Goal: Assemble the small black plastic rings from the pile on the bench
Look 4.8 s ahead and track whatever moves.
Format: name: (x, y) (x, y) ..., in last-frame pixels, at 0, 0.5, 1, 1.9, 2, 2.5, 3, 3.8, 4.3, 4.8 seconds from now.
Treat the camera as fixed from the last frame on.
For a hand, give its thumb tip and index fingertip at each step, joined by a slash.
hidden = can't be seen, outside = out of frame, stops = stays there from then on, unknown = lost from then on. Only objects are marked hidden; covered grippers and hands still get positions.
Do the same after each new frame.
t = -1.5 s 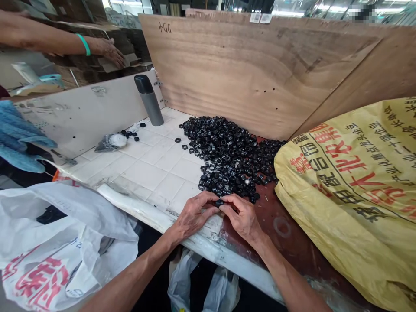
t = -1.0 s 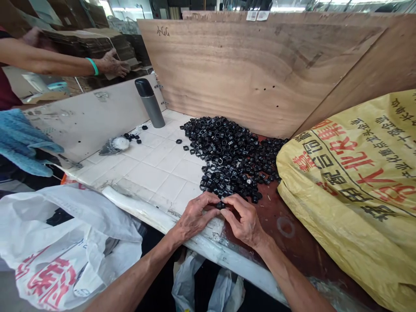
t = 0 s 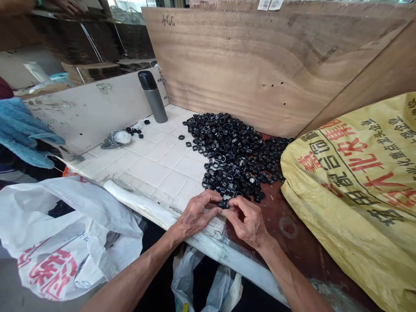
black plastic ring: (223, 204) (223, 204) (224, 211) (234, 235) stops
black plastic ring: hidden hidden hidden (220, 205) (219, 203) (227, 216) (224, 208) (226, 205) (225, 206) (223, 208)
left hand: (219, 209)/(222, 202) (220, 209)/(223, 203) (221, 217)/(226, 210) (219, 211)/(223, 208) (218, 209)/(222, 206) (225, 220)/(232, 220) (221, 213)/(227, 205) stops
right hand: (228, 210)/(227, 211) (229, 209)/(227, 208) (228, 210)/(230, 213) (240, 208)/(239, 205) (237, 210)/(239, 201) (255, 207)/(257, 203) (237, 217)/(238, 214) (230, 209)/(230, 204) (226, 209)/(229, 212) (231, 207)/(233, 220)

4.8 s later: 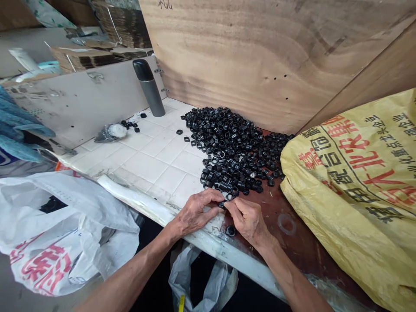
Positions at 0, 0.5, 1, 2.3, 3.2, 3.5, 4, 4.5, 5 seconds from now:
black plastic ring: (222, 205) (223, 203) (224, 203) (232, 228) stops
left hand: (220, 209)/(225, 201) (218, 206)/(223, 199) (219, 208)/(224, 200) (232, 214)/(234, 204) (228, 205)/(229, 196) (227, 205)/(228, 196) (227, 205)/(229, 197) (225, 203)/(227, 195) (225, 205)/(229, 199)
right hand: (230, 204)/(232, 217) (226, 209)/(226, 210) (230, 206)/(226, 205) (243, 198)/(239, 188) (233, 202)/(233, 197) (232, 200)/(231, 194) (235, 201)/(235, 212) (231, 206)/(233, 209) (234, 203)/(233, 205)

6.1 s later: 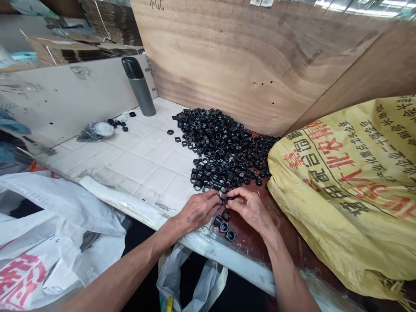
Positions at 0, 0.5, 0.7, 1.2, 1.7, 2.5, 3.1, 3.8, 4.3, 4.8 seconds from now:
black plastic ring: (222, 199) (217, 199) (218, 199) (218, 197) (219, 200) (215, 196) (217, 198) (216, 220) hidden hidden
left hand: (219, 205)/(222, 205) (215, 206)/(217, 196) (214, 204)/(218, 196) (215, 203)/(220, 195) (217, 205)/(221, 198) (214, 201)/(217, 193) (215, 204)/(219, 196) (221, 211)/(212, 216) (218, 201)/(220, 194) (220, 200)/(224, 200)
right hand: (231, 203)/(228, 198) (224, 202)/(221, 196) (223, 201)/(222, 200) (224, 200)/(220, 196) (226, 196)/(220, 195) (219, 205)/(223, 213) (224, 199)/(222, 200) (237, 228)/(235, 217) (242, 191)/(241, 184) (233, 195)/(232, 192)

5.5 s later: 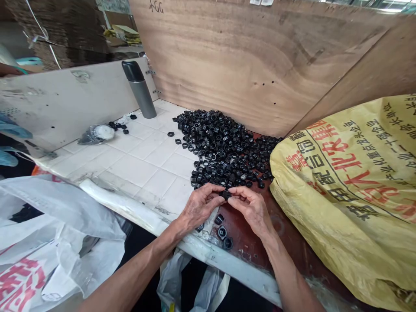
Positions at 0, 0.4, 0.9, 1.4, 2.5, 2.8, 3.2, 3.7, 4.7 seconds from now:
black plastic ring: (226, 195) (224, 195) (226, 198) (223, 193) (223, 196) (220, 210) (221, 224) stops
left hand: (224, 199)/(224, 191) (225, 201)/(225, 194) (226, 202)/(227, 195) (221, 197)/(222, 190) (221, 200)/(224, 194) (224, 213)/(226, 212) (224, 198)/(227, 199) (224, 201)/(224, 200) (226, 197)/(218, 188)
right hand: (230, 199)/(229, 193) (232, 196)/(228, 195) (233, 195)/(230, 199) (227, 201)/(228, 211) (227, 202)/(225, 201) (228, 208)/(236, 219) (242, 195)/(238, 188) (238, 193)/(237, 191) (230, 199)/(231, 194)

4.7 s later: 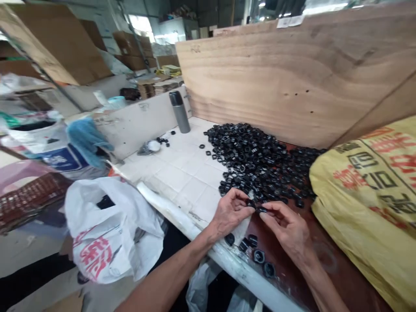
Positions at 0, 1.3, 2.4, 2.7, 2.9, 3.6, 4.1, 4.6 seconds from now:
black plastic ring: (255, 206) (256, 210) (254, 207) (251, 207) (253, 204) (253, 208) (262, 242) (289, 270)
left hand: (254, 209)/(246, 199) (254, 215)/(255, 206) (252, 211)/(255, 205) (250, 209)/(252, 203) (249, 208)/(250, 202) (250, 211)/(254, 206) (260, 227)/(258, 227) (257, 215)/(261, 215)

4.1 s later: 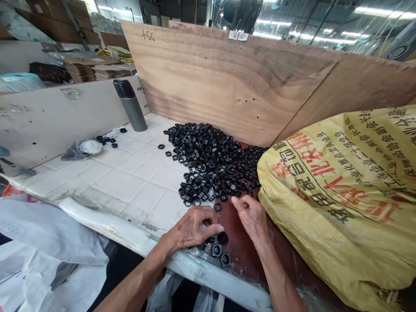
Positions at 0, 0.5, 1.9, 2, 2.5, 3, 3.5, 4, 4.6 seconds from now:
black plastic ring: (222, 237) (244, 256) stops
black plastic ring: hidden (237, 199) (217, 205) (217, 203) (218, 206) (215, 203) stops
left hand: (219, 224)/(218, 224) (219, 212)/(222, 212) (217, 209)/(218, 202) (217, 208)/(217, 201) (218, 211)/(220, 204) (214, 208)/(216, 199) stops
right hand: (232, 200)/(237, 208) (236, 201)/(237, 198) (222, 203)/(220, 206) (221, 204)/(219, 205) (224, 205)/(221, 201) (219, 206)/(220, 201) (221, 205)/(218, 201) (220, 206)/(221, 204) (221, 208)/(216, 206)

